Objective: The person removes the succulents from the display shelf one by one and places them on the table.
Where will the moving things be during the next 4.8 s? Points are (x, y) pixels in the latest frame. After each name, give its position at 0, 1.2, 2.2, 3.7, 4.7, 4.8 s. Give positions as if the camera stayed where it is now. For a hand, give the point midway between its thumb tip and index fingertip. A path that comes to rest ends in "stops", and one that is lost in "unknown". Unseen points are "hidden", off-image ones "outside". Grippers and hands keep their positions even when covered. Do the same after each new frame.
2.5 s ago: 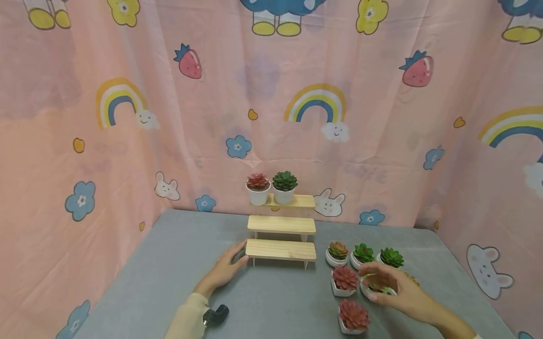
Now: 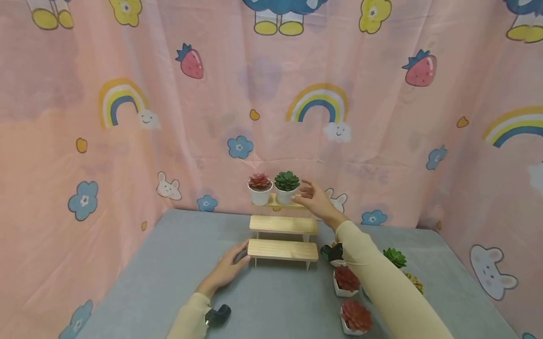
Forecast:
dark green succulent in white pot: (287, 187) (294, 193) (309, 204) (325, 213) (347, 228) (349, 230)
right hand: (305, 187) (301, 191) (317, 200) (331, 211) (353, 222) (356, 223)

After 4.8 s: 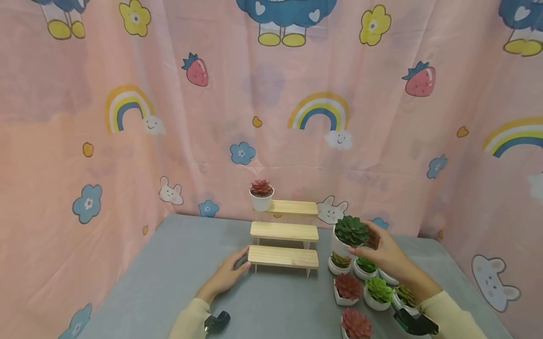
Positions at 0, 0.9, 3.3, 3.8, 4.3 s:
dark green succulent in white pot: (350, 236) (374, 263) hidden hidden (395, 327)
right hand: (357, 230) (384, 258) unknown

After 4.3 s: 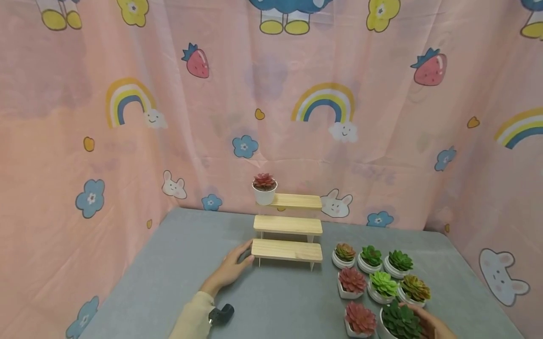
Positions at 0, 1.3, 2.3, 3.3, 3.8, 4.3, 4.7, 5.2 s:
dark green succulent in white pot: (400, 323) (398, 311) stops
right hand: (411, 311) (418, 295) (367, 242) (329, 220) (315, 213) (302, 203) (292, 190) (281, 183)

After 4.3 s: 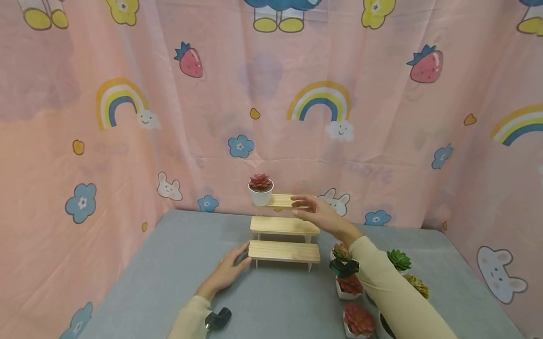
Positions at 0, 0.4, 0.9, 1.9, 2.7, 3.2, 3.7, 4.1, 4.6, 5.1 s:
red succulent in round white pot: (260, 189) (260, 189) (260, 189) (262, 191) (275, 193) (286, 197) (295, 200) (301, 202) (309, 207) (317, 211)
right hand: (299, 204) (289, 191) (278, 184) (271, 186) (283, 189) (293, 192) (302, 196) (308, 197) (316, 202) (325, 207)

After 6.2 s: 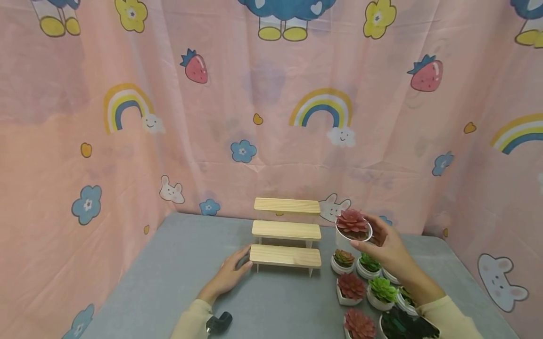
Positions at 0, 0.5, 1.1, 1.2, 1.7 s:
red succulent in round white pot: (352, 231) (365, 237) (382, 247) (387, 249) (400, 259)
right hand: (360, 224) (374, 230) (393, 239) (397, 242) (407, 251)

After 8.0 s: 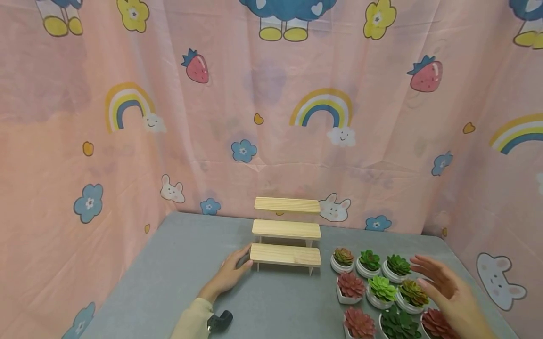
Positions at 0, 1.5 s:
right hand: (420, 262) (349, 226)

